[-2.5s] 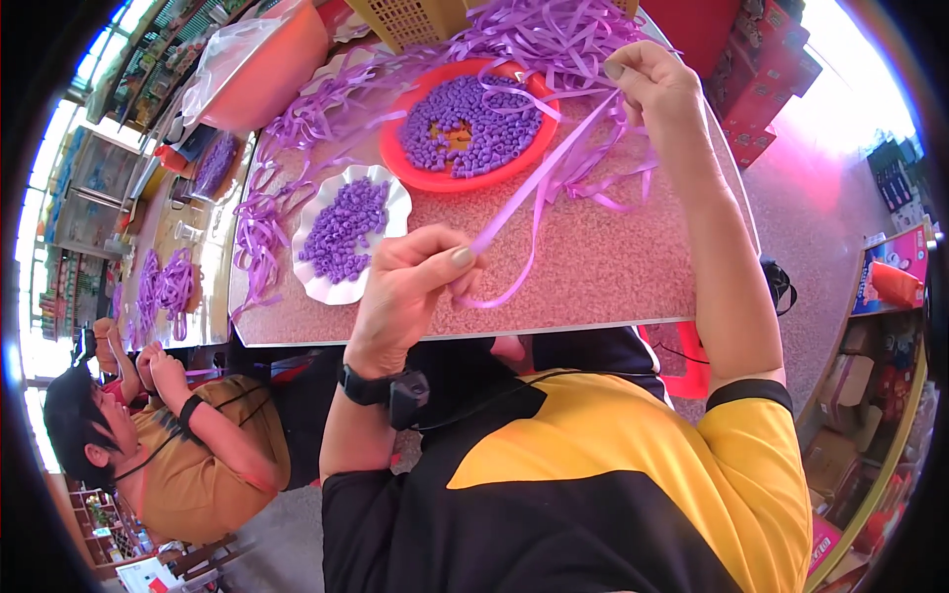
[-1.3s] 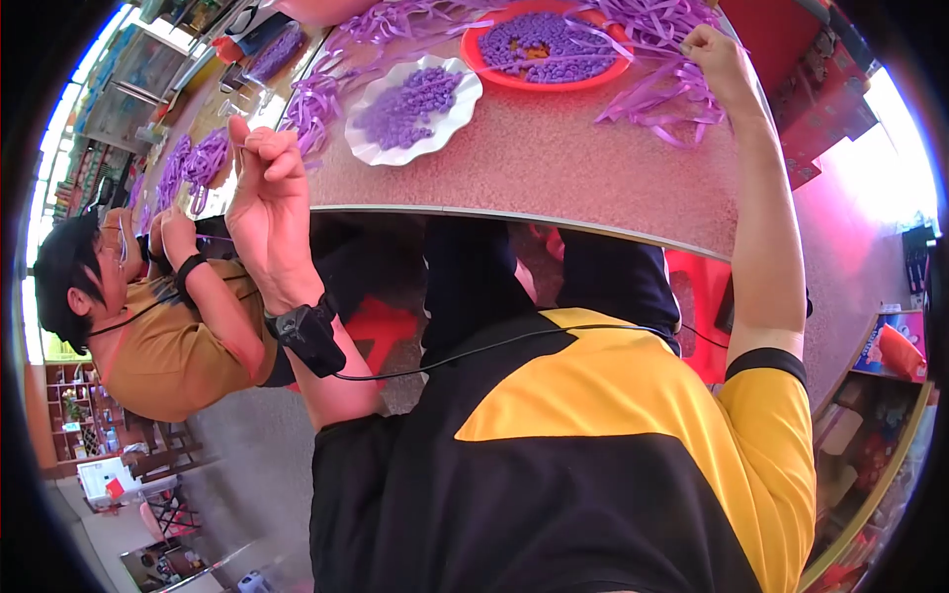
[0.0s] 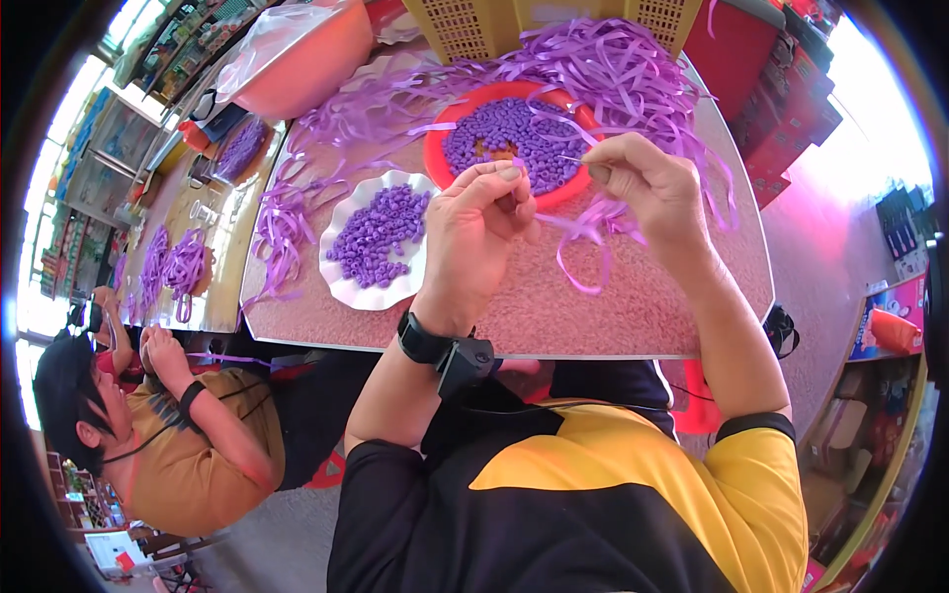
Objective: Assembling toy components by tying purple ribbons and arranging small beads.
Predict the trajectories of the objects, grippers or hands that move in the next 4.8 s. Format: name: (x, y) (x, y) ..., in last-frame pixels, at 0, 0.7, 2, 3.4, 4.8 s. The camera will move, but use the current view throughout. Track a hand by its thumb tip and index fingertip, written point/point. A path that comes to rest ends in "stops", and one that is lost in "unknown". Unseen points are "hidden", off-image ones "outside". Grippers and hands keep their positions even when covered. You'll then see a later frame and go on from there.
purple satin ribbon: (575, 237) (577, 262) (576, 262) (564, 280) (557, 274)
thin metal needle: (571, 162) (561, 191) (562, 201) (577, 214) (576, 216)
left hand: (504, 173)/(516, 174) (530, 198)/(540, 204) (532, 202)/(533, 204) (565, 215)/(565, 211) (562, 216)/(562, 215)
right hand: (598, 172)/(589, 160) (594, 189)/(582, 181) (593, 197)/(582, 192) (602, 209)/(591, 206) (618, 213)/(594, 206)

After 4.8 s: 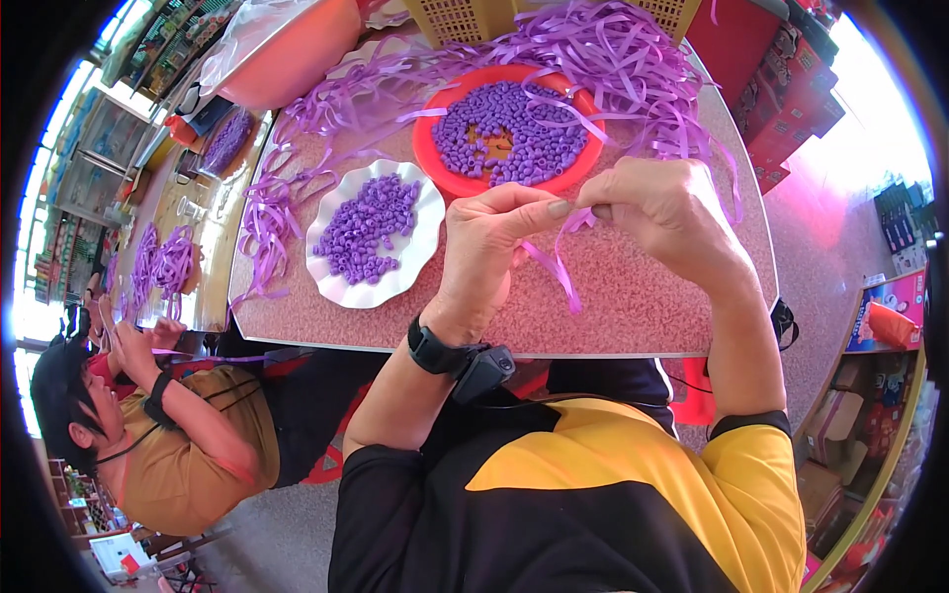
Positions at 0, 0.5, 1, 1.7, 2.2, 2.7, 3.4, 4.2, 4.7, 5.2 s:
purple satin ribbon: (555, 268) (516, 241) (524, 150) hidden hidden hidden hidden hidden hidden hidden
thin metal needle: (575, 206) hidden hidden (642, 118) (621, 132) (610, 155) (604, 164) (594, 187) (595, 190) hidden
small purple bead: hidden hidden hidden hidden hidden hidden (576, 165) (588, 185) (590, 188) (598, 199)
left hand: (560, 206)/(560, 206) (531, 195)/(527, 197) (492, 154)/(500, 161) (463, 99)/(459, 88) (525, 143)/(515, 134) (528, 138)/(516, 128) (573, 161)/(564, 153) (583, 191)/(593, 178) (587, 193)/(594, 178) (589, 200)/(596, 185)
right hand: (620, 203)/(594, 196) (717, 114)/(714, 96) (772, 219)/(761, 256) (672, 133)/(656, 123) (644, 146)/(636, 134) (633, 174)/(627, 165) (625, 180)/(620, 172) (620, 196)/(610, 184) (621, 199)/(609, 189) (616, 205)/(608, 193)

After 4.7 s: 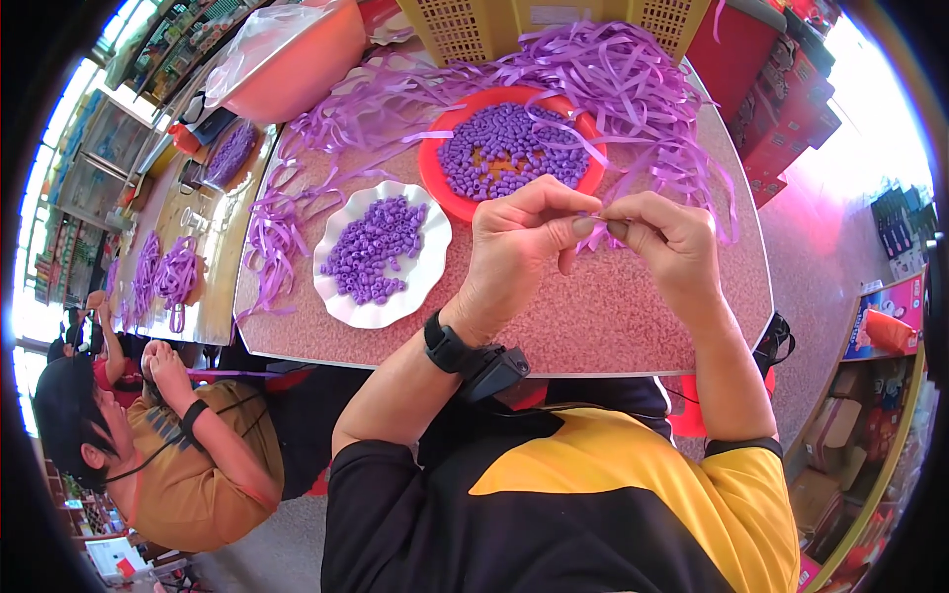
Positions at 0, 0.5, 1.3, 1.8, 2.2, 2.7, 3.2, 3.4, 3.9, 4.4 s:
purple satin ribbon: hidden hidden hidden hidden hidden hidden (598, 241) (600, 240) (597, 239) (616, 232)
thin metal needle: (598, 216) hidden hidden (599, 216) (589, 228) (584, 226) (578, 204) (581, 204) (583, 212) hidden
small purple bead: hidden hidden hidden hidden (402, 281) (469, 244) (567, 197) (568, 197) (566, 202) hidden
left hand: (590, 222)/(597, 207) (591, 228)/(598, 214) (590, 228)/(600, 213) (429, 262)/(432, 254) (391, 281)/(401, 270) (419, 268)/(419, 261) (547, 199)/(569, 195) (550, 200)/(569, 194) (547, 204)/(568, 198) (578, 218)/(586, 211)
right hand: (622, 225)/(610, 216) (617, 231)/(610, 220) (613, 224)/(601, 210) (619, 230)/(614, 224) (616, 240)/(604, 237) (608, 243)/(598, 232) (608, 229)/(588, 205) (612, 227)/(591, 205) (608, 229)/(599, 214) (629, 214)/(608, 180)

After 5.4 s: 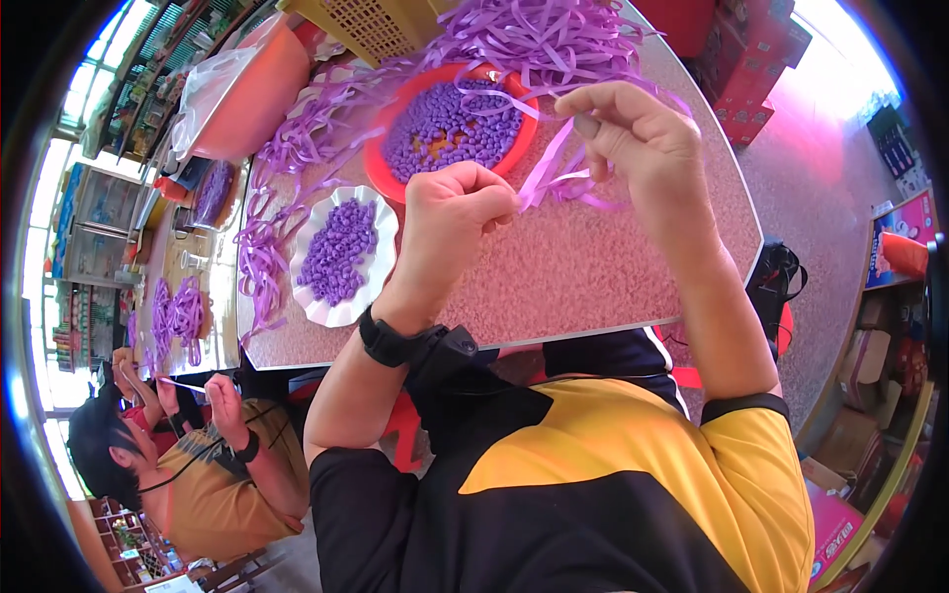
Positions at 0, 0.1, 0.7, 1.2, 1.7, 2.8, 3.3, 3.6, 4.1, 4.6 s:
purple satin ribbon: (544, 168) (539, 170) (544, 209) (549, 204) (529, 195) (518, 212) (513, 212) (511, 208) (508, 218) (508, 219)
left hand: (511, 201)/(512, 203) (506, 202)/(508, 202) (453, 170)/(469, 180) (524, 193)/(551, 168) (485, 183)/(496, 186) (490, 194)/(499, 191) (494, 197)/(498, 197) (477, 193)/(480, 195) (490, 202)/(492, 206) (496, 195)/(505, 193)
right hand: (576, 123)/(565, 108) (563, 138)/(553, 125) (554, 141)/(545, 138) (568, 129)/(558, 122) (585, 130)/(563, 114) (549, 183)/(529, 170) (556, 187)/(534, 175) (567, 175)/(550, 156) (545, 196)/(529, 182) (549, 191)/(533, 184)

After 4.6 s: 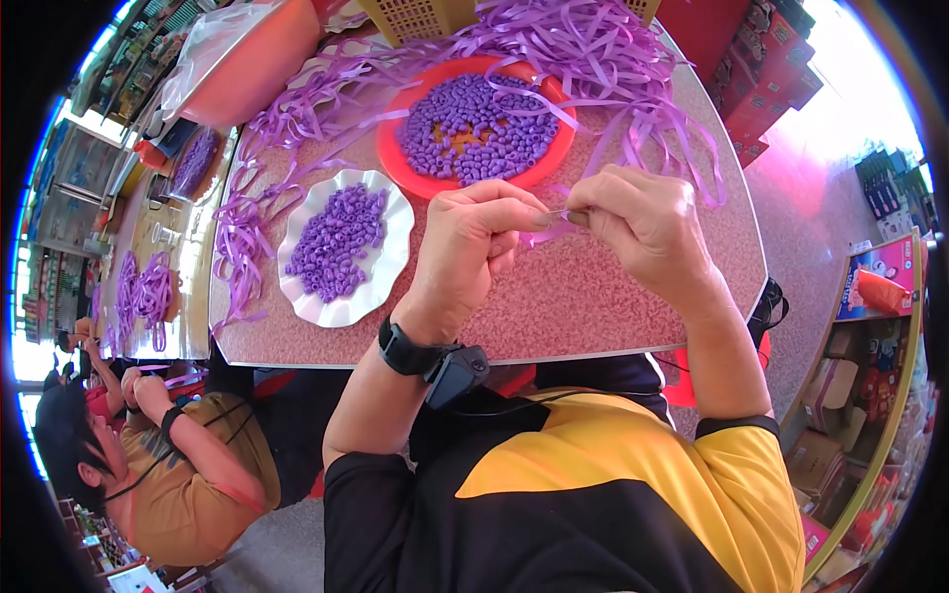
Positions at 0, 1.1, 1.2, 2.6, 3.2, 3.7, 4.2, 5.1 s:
purple satin ribbon: (546, 231) (514, 134) (520, 132) hidden hidden hidden hidden hidden
thin metal needle: hidden hidden hidden (575, 182) (576, 154) (574, 153) (570, 164) (562, 173)
small purple bead: hidden hidden hidden hidden (536, 158) (573, 168) (554, 161) (566, 175)
left hand: (536, 203)/(544, 203) (464, 141)/(490, 158) (478, 136)/(507, 156) (470, 158)/(468, 146) (535, 165)/(536, 157) (564, 172)/(572, 163) (539, 168)/(553, 156) (568, 179)/(571, 172)
right hand: (592, 208)/(580, 199) (635, 148)/(627, 154) (618, 168)/(611, 173) (612, 195)/(600, 181) (617, 176)/(603, 162) (608, 176)/(599, 162) (598, 181)/(586, 162) (592, 183)/(566, 153)

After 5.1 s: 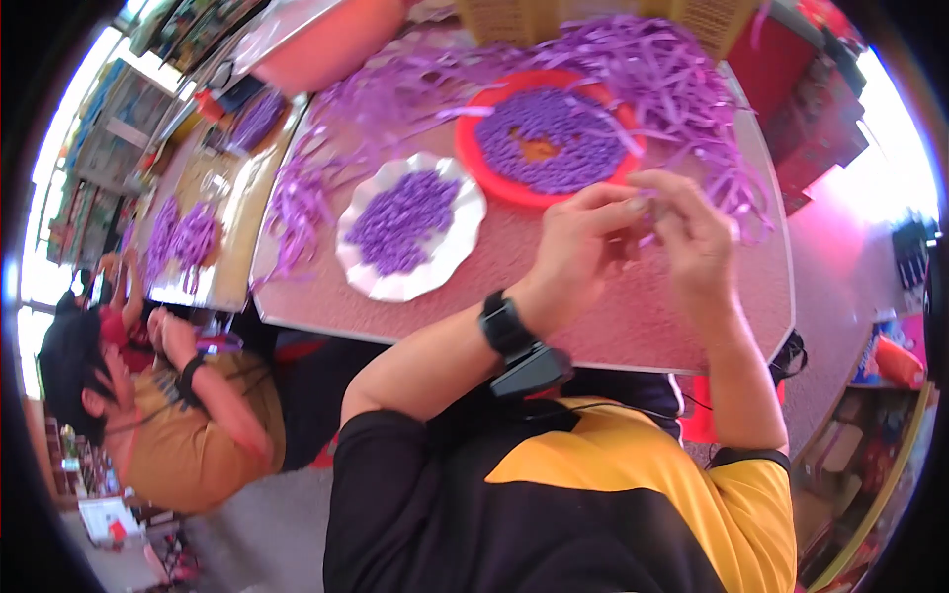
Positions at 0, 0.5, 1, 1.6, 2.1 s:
small purple bead: hidden hidden hidden (552, 194) (610, 185)
left hand: (637, 201)/(640, 196) (424, 254)/(426, 247) (425, 249)/(427, 246) (537, 195)/(552, 195) (595, 187)/(609, 183)
right hand: (657, 209)/(640, 177) (660, 214)/(650, 200) (647, 218)/(630, 209) (642, 223)/(628, 209) (649, 219)/(636, 195)

